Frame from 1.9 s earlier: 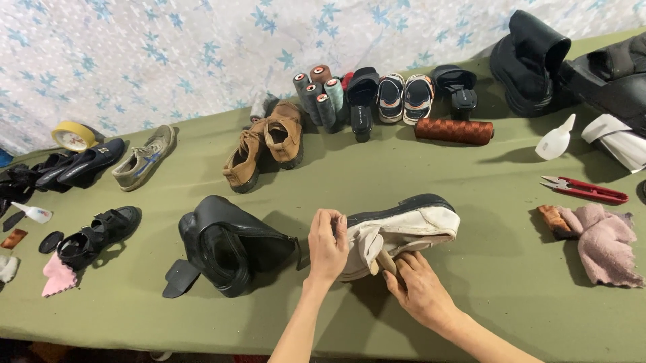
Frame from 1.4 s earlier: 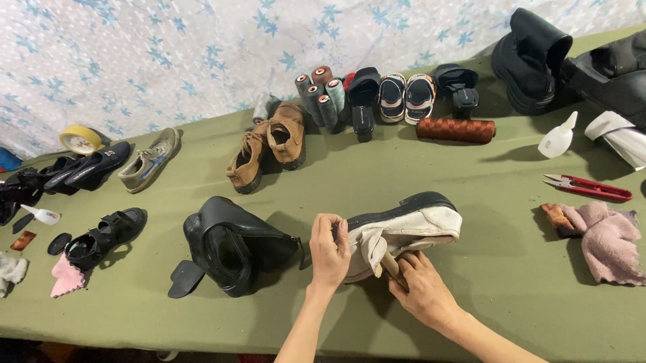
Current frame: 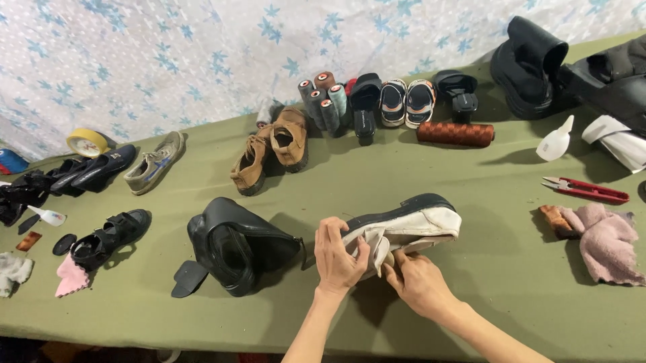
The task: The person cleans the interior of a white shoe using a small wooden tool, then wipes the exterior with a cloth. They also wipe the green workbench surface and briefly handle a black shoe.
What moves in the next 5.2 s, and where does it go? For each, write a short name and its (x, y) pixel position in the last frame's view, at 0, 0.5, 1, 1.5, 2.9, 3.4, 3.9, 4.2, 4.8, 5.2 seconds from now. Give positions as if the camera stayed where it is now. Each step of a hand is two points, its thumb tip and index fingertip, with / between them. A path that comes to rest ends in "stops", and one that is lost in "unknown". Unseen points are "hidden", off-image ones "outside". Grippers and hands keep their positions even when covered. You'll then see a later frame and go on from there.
white shoe with black sole: (394, 232) (393, 230) (390, 227) (389, 220) (370, 214) (383, 219) (387, 236) (392, 245) (389, 235) (371, 233)
awl with wooden handle: (390, 260) (384, 252) (378, 244) (373, 237) (448, 238) (396, 246) (408, 222) (413, 232) (465, 191) (476, 225)
left hand: (359, 240)/(346, 231) (399, 262)/(354, 229) (367, 240)/(352, 223) (359, 228)/(347, 220) (346, 222)/(336, 216) (350, 223)/(341, 217) (390, 256)/(362, 257) (387, 265)/(375, 276) (361, 235)/(355, 238) (358, 219)/(356, 213)
right hand: (387, 267)/(399, 270) (383, 272)/(397, 262) (375, 260)/(395, 263) (373, 246)/(387, 252) (444, 240)/(450, 268) (403, 254)/(409, 255) (416, 236)/(421, 224) (419, 241)/(420, 235) (453, 203)/(466, 192) (405, 212)/(391, 207)

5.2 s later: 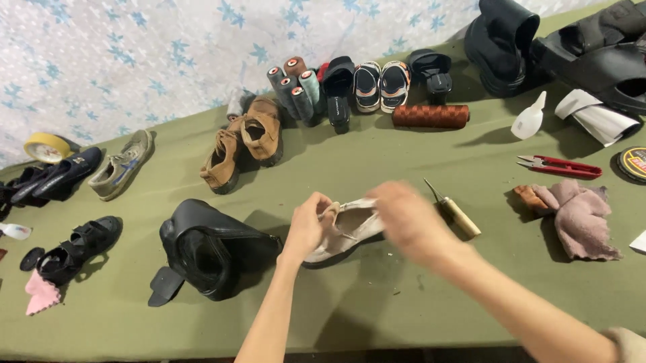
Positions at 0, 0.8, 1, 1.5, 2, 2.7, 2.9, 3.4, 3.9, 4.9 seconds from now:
white shoe with black sole: (349, 228) (349, 228) (346, 226) (340, 229) (340, 231) (345, 231) (363, 226) (377, 226) stops
left hand: (336, 215)/(333, 209) (323, 212)/(333, 206) (320, 211)/(330, 202) (320, 216)/(324, 204) (322, 217)/(324, 204) (323, 214)/(325, 207) (342, 215)/(343, 208) (349, 218)/(347, 203) (343, 224)/(351, 219) (345, 219)/(351, 215)
right hand: (382, 206)/(368, 201) (362, 235)/(358, 230) (358, 245)/(358, 240) (347, 230)/(349, 231) (341, 218)/(346, 224) (347, 216)/(348, 222) (367, 217)/(367, 220) (372, 216)/(369, 220) (379, 211)/(371, 216) (378, 221)/(369, 220)

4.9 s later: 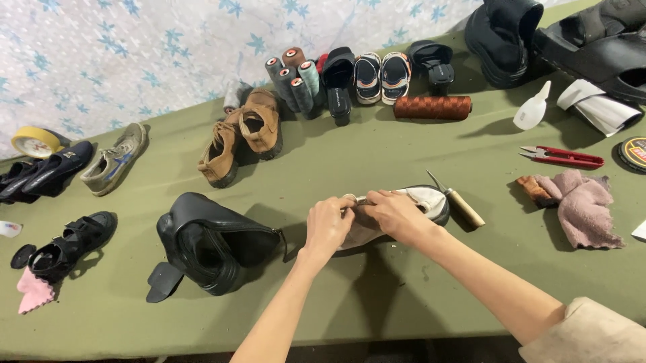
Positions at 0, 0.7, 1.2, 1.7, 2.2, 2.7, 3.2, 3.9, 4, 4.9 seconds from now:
left hand: (348, 212)/(354, 209) (350, 205)/(358, 204) (346, 206)/(352, 203) (345, 209)/(353, 207) (356, 214)/(357, 209) (356, 209)/(356, 209) (348, 204)/(352, 202) (361, 209)/(360, 204) stops
right hand: (380, 215)/(371, 213) (371, 213)/(374, 217) (366, 210)/(365, 208) (367, 210)/(368, 206) (369, 204)/(368, 203) (370, 202)/(368, 199) (365, 205)/(365, 203) (365, 200)/(368, 200) stops

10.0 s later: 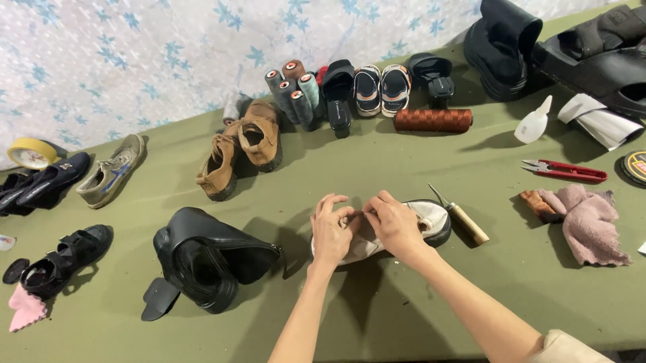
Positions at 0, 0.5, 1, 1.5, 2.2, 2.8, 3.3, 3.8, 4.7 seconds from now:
left hand: (360, 218)/(359, 217) (361, 219)/(359, 217) (361, 217)/(360, 214) (359, 215)/(359, 213) (357, 214)/(362, 211) (354, 215)/(361, 212) (350, 218)/(351, 217) (343, 224)/(338, 227) (354, 245)/(361, 237)

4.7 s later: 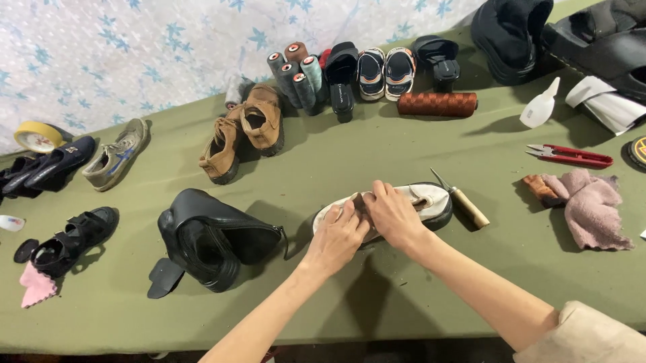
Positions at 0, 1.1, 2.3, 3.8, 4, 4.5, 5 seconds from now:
left hand: (356, 228)/(363, 220) (353, 231)/(354, 223) (353, 212)/(347, 201) (340, 203)/(348, 204) (345, 206)/(353, 205) stops

